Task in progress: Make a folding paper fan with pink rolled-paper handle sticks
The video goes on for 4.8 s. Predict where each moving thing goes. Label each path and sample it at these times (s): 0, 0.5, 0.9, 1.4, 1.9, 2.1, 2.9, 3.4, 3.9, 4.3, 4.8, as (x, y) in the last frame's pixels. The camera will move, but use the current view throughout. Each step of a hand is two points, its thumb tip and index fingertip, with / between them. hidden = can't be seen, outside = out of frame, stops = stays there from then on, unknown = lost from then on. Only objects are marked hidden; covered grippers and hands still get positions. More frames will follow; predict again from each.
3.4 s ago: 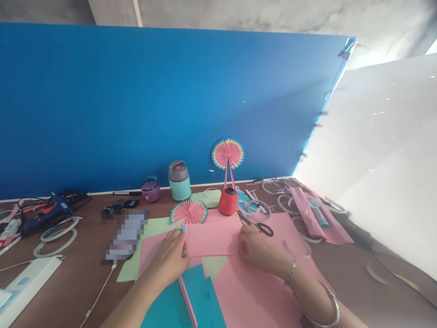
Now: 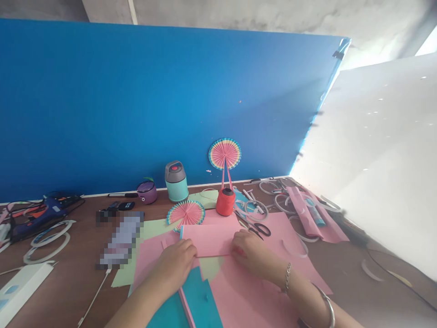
pink paper strip with blue edge: (210, 241) (211, 239) (212, 239) (210, 239) (212, 239) (212, 239) (212, 240) (213, 239) (217, 234) stops
left hand: (191, 256)/(195, 265) (190, 248)/(190, 259) (188, 251)/(198, 248) (190, 254)/(219, 252) (183, 254)/(200, 258) (182, 255)/(199, 262) (190, 254)/(196, 267) (193, 258)/(198, 268) (195, 249)/(200, 246) (195, 244)/(193, 253) (192, 244)/(189, 250)
right hand: (242, 251)/(239, 259) (240, 247)/(240, 253) (239, 246)/(244, 252) (234, 252)/(218, 253) (251, 257)/(243, 262) (252, 260)/(243, 264) (248, 246)/(250, 253) (250, 247)/(251, 251) (226, 257)/(216, 258) (224, 256)/(216, 258) (223, 254)/(217, 257)

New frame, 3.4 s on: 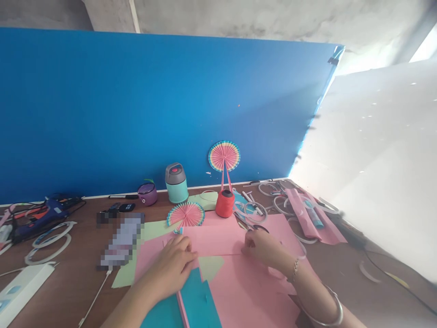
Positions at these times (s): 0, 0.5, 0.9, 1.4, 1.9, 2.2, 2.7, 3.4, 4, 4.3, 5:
left hand: (193, 259)/(197, 269) (194, 250)/(199, 247) (194, 246)/(192, 254) (191, 246)/(188, 252) (197, 251)/(201, 261) (200, 249)/(200, 260) (195, 248)/(199, 258) (188, 251)/(193, 252) (186, 252)/(194, 251) (186, 252)/(194, 253) (206, 267)/(220, 252)
right hand: (249, 248)/(250, 253) (225, 258)/(215, 259) (223, 257)/(215, 259) (222, 255)/(216, 259) (220, 249)/(220, 256) (220, 247)/(220, 253) (218, 246)/(219, 250) (218, 242)/(225, 246) (224, 239)/(229, 240) (230, 239)/(236, 236) (231, 240)/(239, 228)

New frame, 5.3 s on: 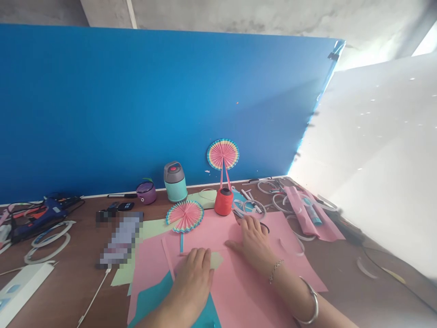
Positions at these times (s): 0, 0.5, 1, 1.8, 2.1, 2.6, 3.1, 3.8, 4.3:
left hand: (208, 267)/(212, 253) (201, 266)/(203, 253) (196, 265)/(203, 253) (190, 245)/(192, 255) (188, 245)/(189, 252) (191, 252)/(204, 254) (181, 268)/(191, 263) (179, 254)/(190, 257) (184, 245)/(187, 247)
right hand: (229, 238)/(237, 223) (244, 239)/(254, 212) (229, 247)/(231, 254) (229, 239)/(229, 246) (230, 236)/(230, 241) (224, 242)/(215, 245) (245, 249)/(240, 252) (243, 238)/(241, 245) (241, 233)/(237, 235)

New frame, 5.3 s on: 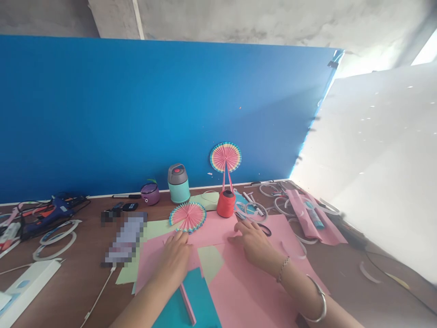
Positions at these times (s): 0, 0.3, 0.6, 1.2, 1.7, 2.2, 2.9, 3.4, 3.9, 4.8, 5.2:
pink paper strip with blue edge: (211, 236) (209, 234) (209, 236) (207, 232) (210, 232) (207, 226) (210, 221) (194, 223) (184, 220) (197, 218) (197, 222)
black-handled scissors: (255, 226) (255, 226) (255, 226) (255, 226) (255, 226) (255, 226) (255, 226) (255, 226) (248, 229) (258, 236) (229, 233)
left hand: (182, 252)/(191, 260) (173, 257)/(185, 262) (177, 257)/(188, 263) (174, 241)/(181, 249) (188, 228)/(184, 237) (183, 225)/(170, 232) (178, 221)/(177, 217) (193, 228)/(193, 231) (182, 221)/(182, 224) (196, 215)/(196, 223) (193, 220)/(195, 225)
right hand: (246, 242)/(228, 241) (253, 241)/(246, 247) (240, 238)/(229, 234) (238, 235)/(227, 235) (241, 232)/(229, 229) (238, 234)/(227, 231) (234, 226)/(238, 239) (238, 228)/(240, 240) (256, 234)/(256, 236) (260, 240)/(257, 236) (220, 233)/(221, 223)

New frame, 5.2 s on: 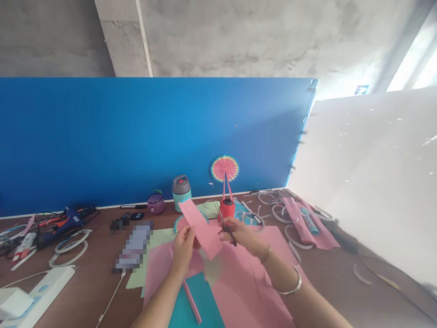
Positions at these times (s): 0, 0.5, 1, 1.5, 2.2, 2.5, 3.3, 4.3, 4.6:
pink paper strip with blue edge: (201, 229) (204, 221) (195, 212) (175, 207) (184, 216) (193, 217) (173, 213) (186, 211) (186, 212)
black-handled scissors: (227, 230) (220, 240) (219, 236) (212, 252) (219, 238) (219, 238) (214, 246) (212, 251) (212, 251)
left hand: (197, 226)/(198, 231) (207, 235)/(208, 235) (202, 233)/(201, 236) (187, 225)/(189, 228) (195, 228)/(195, 228) (205, 234)/(206, 230) (192, 226)/(191, 223) (198, 229)/(199, 229) (198, 230)/(200, 227)
right hand: (222, 237)/(223, 229) (212, 248)/(216, 237) (211, 244)/(214, 237) (207, 260)/(208, 260) (208, 244)/(211, 242) (210, 245)/(214, 244) (206, 254)/(207, 253) (206, 259)/(206, 261) (206, 260)/(205, 262)

